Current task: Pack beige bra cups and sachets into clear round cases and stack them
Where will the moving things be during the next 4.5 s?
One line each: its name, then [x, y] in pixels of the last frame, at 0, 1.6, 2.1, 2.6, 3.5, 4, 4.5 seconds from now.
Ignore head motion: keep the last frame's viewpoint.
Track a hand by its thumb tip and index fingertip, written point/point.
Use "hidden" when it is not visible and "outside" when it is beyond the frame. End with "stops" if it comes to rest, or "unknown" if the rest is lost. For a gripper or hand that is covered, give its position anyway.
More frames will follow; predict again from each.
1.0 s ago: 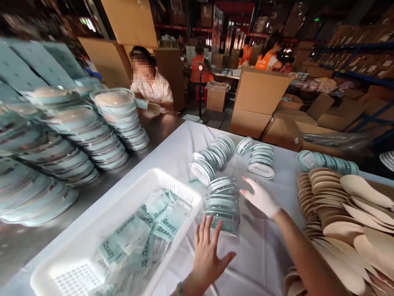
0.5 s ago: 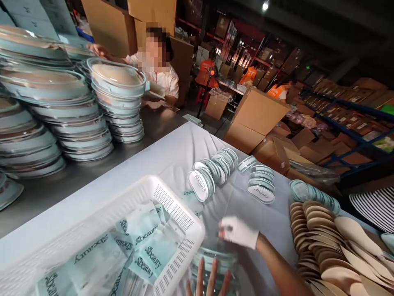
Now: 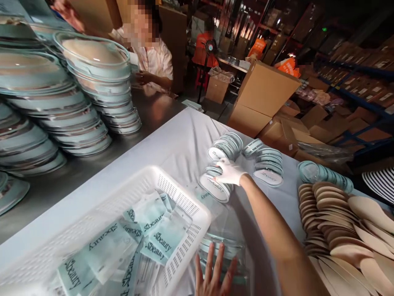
stack of clear round cases: [220, 263] [228, 272] stops
short stack of clear round cases: [216, 184] [235, 251] [241, 240] stops
stack of clear round cases: [269, 167] [269, 167] [268, 167] [255, 191] [251, 209] stops
stack of clear round cases: [227, 146] [227, 146] [227, 146] [227, 146] [228, 151] [213, 170] [212, 182]
small bunch of clear round cases: [253, 147] [253, 147] [253, 147] [253, 147] [253, 147] [253, 147] [258, 159]
right hand: [213, 178]/[216, 166] [240, 255]/[237, 231] [272, 154]/[281, 147] [257, 174]/[264, 169] [242, 156]/[247, 147] [219, 154]/[218, 143] [261, 151]/[258, 147]

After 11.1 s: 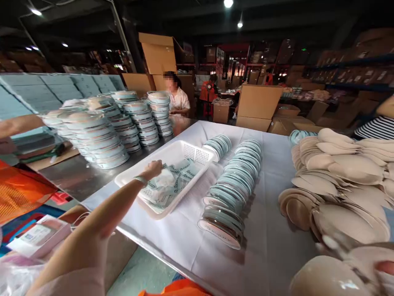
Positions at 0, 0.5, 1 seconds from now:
mint Sbeauty sachet: [161, 178] [242, 240] hidden
left hand: [168, 168]/[164, 168] [229, 219]/[220, 224] [211, 195]/[212, 177]

